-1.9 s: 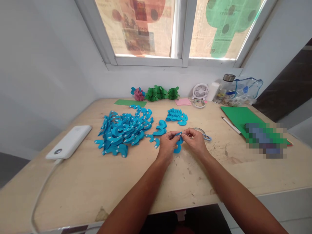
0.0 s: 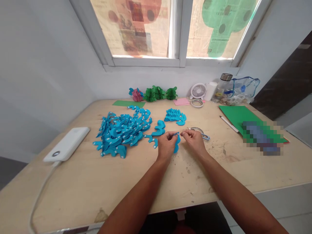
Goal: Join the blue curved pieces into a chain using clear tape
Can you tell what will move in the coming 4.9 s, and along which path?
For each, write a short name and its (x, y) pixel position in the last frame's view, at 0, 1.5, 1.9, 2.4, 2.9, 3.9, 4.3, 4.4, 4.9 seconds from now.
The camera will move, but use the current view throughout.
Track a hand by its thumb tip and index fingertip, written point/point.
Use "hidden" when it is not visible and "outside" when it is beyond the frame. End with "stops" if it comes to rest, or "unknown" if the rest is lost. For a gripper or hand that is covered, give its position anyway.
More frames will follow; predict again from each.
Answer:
blue curved paper piece: (177, 142) (177, 144) (176, 143) (175, 142) (172, 139) (177, 133) (177, 134) (177, 134) (173, 132)
left hand: (178, 135)/(178, 134) (180, 134)/(177, 135) (179, 134)/(178, 134) (178, 133)/(176, 134) (173, 131)/(172, 131) (178, 133)/(177, 130) (180, 135)/(178, 136) (181, 136)/(178, 137) (177, 134)/(175, 135)
right hand: (183, 133)/(180, 136) (192, 129)/(190, 130) (191, 129)/(191, 131) (193, 127)/(191, 130) (181, 138)/(177, 140) (184, 131)/(180, 132) (185, 130)/(182, 131) (185, 130)/(182, 131) (181, 136)/(175, 133)

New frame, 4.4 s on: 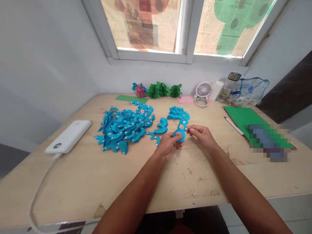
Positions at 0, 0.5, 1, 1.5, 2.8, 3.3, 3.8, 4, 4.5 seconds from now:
blue curved paper piece: (181, 133) (177, 131) (177, 130) stops
left hand: (185, 136)/(182, 137) (181, 133)/(178, 134) (180, 132)/(178, 133) (179, 131)/(176, 132) (181, 133)/(176, 133) (182, 133)/(178, 135) stops
right hand: (190, 130)/(185, 130) (185, 136)/(178, 132) (185, 135)/(178, 131) (184, 133)/(179, 132) (183, 134)/(181, 134) (183, 134)/(181, 135) (183, 134)/(182, 136) (183, 133)/(182, 135) (186, 131)/(183, 129)

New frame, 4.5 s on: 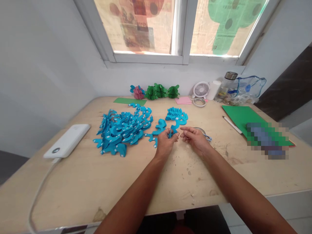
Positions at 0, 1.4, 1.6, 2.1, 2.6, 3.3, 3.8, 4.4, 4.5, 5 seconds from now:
right hand: (183, 132)/(181, 130) (183, 132)/(184, 133) (181, 134)/(181, 135) stops

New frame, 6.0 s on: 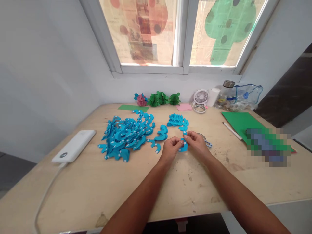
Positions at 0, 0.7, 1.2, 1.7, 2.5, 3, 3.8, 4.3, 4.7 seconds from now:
blue curved paper piece: (184, 141) (187, 147) (190, 143) (151, 136) hidden hidden hidden hidden hidden
light blue thread snips: (208, 144) (208, 144) (208, 144) (208, 144) (208, 144) (208, 144) (208, 144) (199, 136) (212, 133)
thin tape roll: (199, 108) (199, 108) (199, 108) (199, 108) (199, 108) (200, 107) (205, 126) stops
left hand: (185, 141)/(183, 144) (188, 143)/(186, 147) (193, 150)/(189, 148) (150, 138)/(147, 136) (187, 138)/(184, 143) (194, 142)/(192, 147) (193, 147)/(193, 150) (175, 154)/(176, 157) (196, 149)/(200, 147)
right hand: (184, 136)/(184, 137) (187, 135)/(187, 139) (192, 131)/(190, 136) (193, 131)/(189, 132) (209, 112)/(206, 113) (200, 113)/(199, 114) (207, 131)/(206, 130) (201, 141)/(199, 136) (210, 134)/(209, 131)

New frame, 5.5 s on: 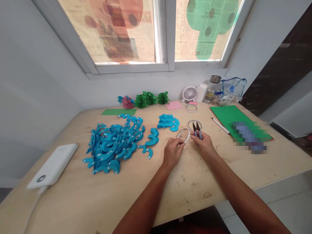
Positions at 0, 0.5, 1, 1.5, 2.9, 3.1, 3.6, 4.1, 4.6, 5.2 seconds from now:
light blue thread snips: (197, 131) (198, 133) (201, 131) (193, 140) (192, 138) stops
thin tape roll: (183, 136) (182, 137) (177, 139) stops
left hand: (183, 145)/(185, 145) (182, 144)/(184, 141) (181, 143)/(184, 139) (180, 142)/(181, 137) stops
right hand: (191, 136)/(191, 134) (191, 137)/(193, 139) (196, 133)/(194, 131) (192, 136)/(186, 143) (190, 138)/(186, 141) (189, 139)/(186, 140) (188, 140)/(184, 142) stops

